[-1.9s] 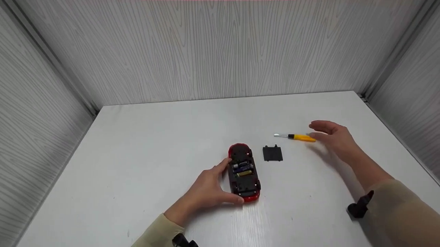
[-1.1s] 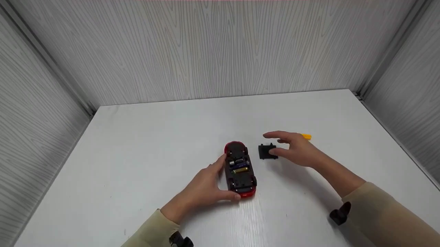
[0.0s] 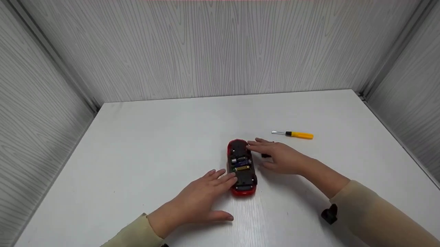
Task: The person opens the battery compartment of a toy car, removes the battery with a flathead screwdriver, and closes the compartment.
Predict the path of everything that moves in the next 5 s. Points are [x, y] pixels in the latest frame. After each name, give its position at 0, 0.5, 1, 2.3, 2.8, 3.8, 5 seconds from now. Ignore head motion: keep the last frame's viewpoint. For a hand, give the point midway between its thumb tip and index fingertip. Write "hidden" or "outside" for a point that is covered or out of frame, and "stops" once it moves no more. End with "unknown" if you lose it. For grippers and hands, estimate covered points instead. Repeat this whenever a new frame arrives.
right hand: [250, 152] [254, 156] [256, 162] [259, 177] unknown

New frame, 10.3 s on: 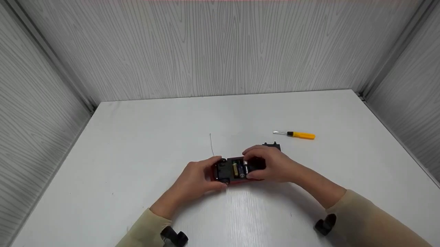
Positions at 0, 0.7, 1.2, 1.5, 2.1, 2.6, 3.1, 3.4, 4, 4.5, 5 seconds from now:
black and silver battery: [246, 167] [261, 160] [291, 146] [296, 151] stops
right hand: [243, 166] [258, 157] [287, 144] [294, 147] [294, 149] [293, 149] [293, 142] [279, 141] [246, 159] [239, 167] [238, 169]

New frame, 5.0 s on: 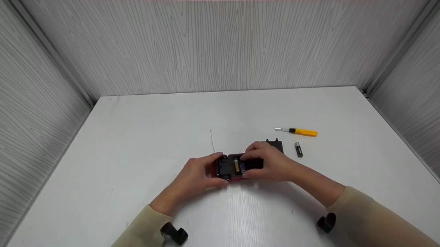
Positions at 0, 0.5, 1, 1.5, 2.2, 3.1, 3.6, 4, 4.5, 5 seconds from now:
dark blue battery: [243, 166] [243, 166] [243, 166] [243, 167] [244, 167] [263, 152] [275, 147] [292, 143] [304, 143] [306, 145]
right hand: [239, 165] [239, 165] [239, 166] [239, 167] [240, 167] [260, 152] [272, 146] [289, 141] [300, 140] [302, 142]

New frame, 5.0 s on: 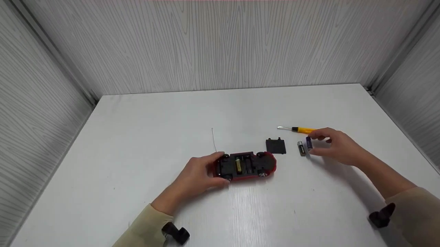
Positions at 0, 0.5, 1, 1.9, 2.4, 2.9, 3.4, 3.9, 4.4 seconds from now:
right hand: [305, 141] [305, 143] [304, 145] [303, 144] [304, 144] [304, 143] [307, 137] [297, 132] [268, 141]

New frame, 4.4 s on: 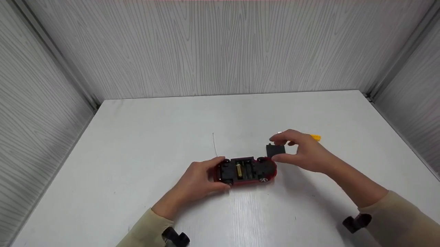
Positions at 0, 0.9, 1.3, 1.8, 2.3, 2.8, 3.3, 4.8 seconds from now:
right hand: [269, 147] [240, 164] [238, 168] [237, 167] [237, 166] [236, 165] [238, 169] [238, 171]

